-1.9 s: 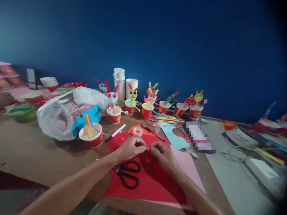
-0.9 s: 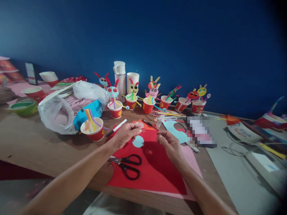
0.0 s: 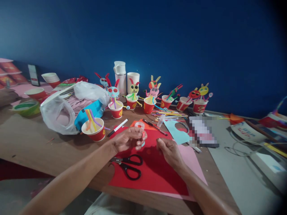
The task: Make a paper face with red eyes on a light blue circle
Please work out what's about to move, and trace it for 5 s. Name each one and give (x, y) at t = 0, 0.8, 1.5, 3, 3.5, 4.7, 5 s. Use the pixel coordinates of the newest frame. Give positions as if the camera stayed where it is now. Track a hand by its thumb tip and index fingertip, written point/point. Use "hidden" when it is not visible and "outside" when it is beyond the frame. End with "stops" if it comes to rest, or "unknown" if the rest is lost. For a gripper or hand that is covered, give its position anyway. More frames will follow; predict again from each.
small orange-red paper circle: hidden hidden (150, 141) hidden hidden (158, 143) (159, 147)
left hand: (143, 136)/(142, 138) (135, 130)/(135, 131) (147, 138)/(146, 142) (140, 137)/(142, 133) (139, 145)/(141, 135) (133, 137)/(139, 138) (134, 136)/(138, 136)
right hand: (157, 139)/(162, 152) (156, 139)/(157, 150) (153, 141)/(153, 142) (160, 134)/(161, 138) (159, 135)/(159, 139) (162, 141)/(163, 146) (164, 148)/(165, 152)

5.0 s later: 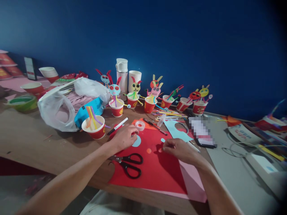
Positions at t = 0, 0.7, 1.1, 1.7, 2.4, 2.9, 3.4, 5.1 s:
small orange-red paper circle: (159, 146) (160, 155) (162, 154) (161, 156) (162, 159) (163, 161) hidden (167, 166)
left hand: (135, 134)/(139, 135) (137, 135)/(141, 136) (137, 135)/(141, 136) (137, 134)/(140, 136) (137, 134)/(140, 135) (137, 134)/(140, 135) (137, 133)/(140, 135) (135, 124)/(139, 125)
right hand: (164, 147)/(165, 152) (167, 156)/(160, 155) (167, 155)/(166, 158) (167, 157)/(165, 157) (169, 159)/(169, 161) (168, 159)/(165, 159) (171, 160)/(171, 166) (165, 139)/(161, 137)

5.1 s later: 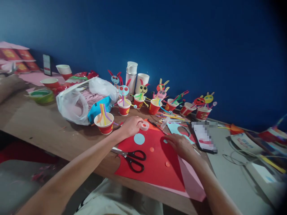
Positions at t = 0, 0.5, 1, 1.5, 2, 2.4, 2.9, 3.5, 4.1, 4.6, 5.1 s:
small light blue paper circle: (165, 141) (163, 141) (164, 142) (165, 141) (165, 141) (176, 144) (163, 144) (167, 149) (167, 148) (164, 149) (164, 149)
clear tape roll: (145, 125) (144, 126) (141, 116) (143, 115) hidden hidden hidden hidden hidden hidden hidden
black pen: (160, 130) (160, 130) (160, 130) (160, 130) (160, 130) (166, 131) (175, 132) stops
left hand: (141, 123)/(144, 124) (145, 122)/(143, 122) (140, 115)/(138, 114) (147, 114)/(145, 110) (148, 116)/(146, 112) (147, 117)/(147, 118) (149, 120)/(151, 121) stops
right hand: (168, 140)/(164, 138) (166, 141)/(162, 140) (166, 141)/(164, 142) (165, 141)/(163, 142) (168, 139)/(165, 140) (178, 142)/(176, 143) (166, 142)/(161, 141) (169, 145)/(167, 148) (169, 146)/(166, 147) (167, 146)/(163, 146) (167, 147)/(163, 147)

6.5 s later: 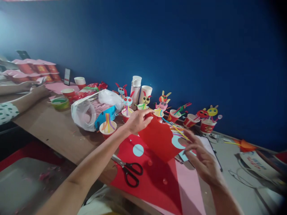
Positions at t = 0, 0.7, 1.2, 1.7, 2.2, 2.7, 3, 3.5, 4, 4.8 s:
orange paper sheet: (159, 137) (174, 125) (158, 120) (161, 121) (163, 122) (161, 127) (159, 125) (159, 124) (159, 128) (156, 129)
small light blue paper circle: hidden (180, 129) (170, 135) (167, 140) (164, 142) (166, 142) (163, 143) (161, 142) (163, 142) (161, 142)
left hand: (152, 117)/(155, 112) (139, 116)/(150, 122) (157, 129)/(160, 130) (158, 133)/(160, 135) (160, 135)/(162, 136) (166, 144)/(167, 139) (162, 141)/(164, 141) (162, 141)/(163, 145) (162, 142)/(161, 144) (161, 140)/(159, 139)
right hand: (186, 151)/(184, 152) (182, 129)/(181, 130) (172, 134)/(172, 135) (169, 139)/(170, 142) (167, 140)/(170, 139) (169, 140)/(172, 138) (168, 141)/(170, 139) (164, 143)/(162, 146) (165, 143)/(163, 147) (168, 142)/(163, 148)

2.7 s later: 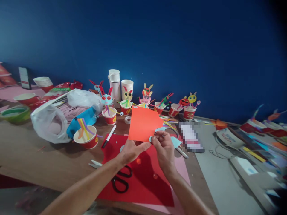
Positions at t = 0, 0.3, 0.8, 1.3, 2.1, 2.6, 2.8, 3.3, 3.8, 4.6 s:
orange paper sheet: (144, 124) (142, 122) (141, 121) (142, 126) (140, 127) (137, 124) (135, 123) (120, 114) (111, 111) (111, 105)
black-handled scissors: (117, 177) (117, 177) (117, 177) (117, 177) (117, 177) (117, 177) (117, 177) (117, 177) (116, 176) (176, 168)
small light blue paper circle: (151, 139) (148, 141) (146, 141) (147, 140) (145, 140) (143, 138) (141, 136) (130, 126) (126, 121) (123, 115)
left hand: (150, 143)/(151, 135) (147, 140)/(149, 139) (146, 139)/(147, 144) (147, 140)/(146, 142) (146, 138)/(144, 138) (144, 136)/(142, 144) (142, 134)/(140, 141) (129, 125)/(126, 130) (121, 121)/(120, 125) (122, 114)/(120, 118)
right hand: (154, 137)/(157, 133) (152, 138)/(154, 135) (149, 141)/(147, 144) (150, 140)/(149, 145) (153, 139)/(148, 146) (158, 135)/(156, 143) (167, 136)/(164, 141) (170, 143)/(169, 146) (123, 180)/(126, 172) (175, 175)/(163, 162)

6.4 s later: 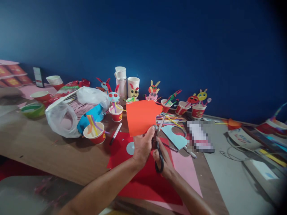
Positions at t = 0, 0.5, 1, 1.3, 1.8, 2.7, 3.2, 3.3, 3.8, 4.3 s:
left hand: (155, 127)/(154, 129) (156, 127)/(155, 133) (156, 128)/(154, 134) (156, 128)/(155, 135) (154, 127)/(154, 133) (155, 127)/(154, 132) unknown
right hand: (153, 149)/(149, 139) (154, 150)/(149, 142) (154, 150)/(150, 142) (153, 151)/(149, 141) (153, 150)/(151, 139) (155, 150)/(150, 140) (154, 150)/(150, 142) (155, 150)/(150, 142) (156, 151)/(151, 143) (155, 151)/(151, 147)

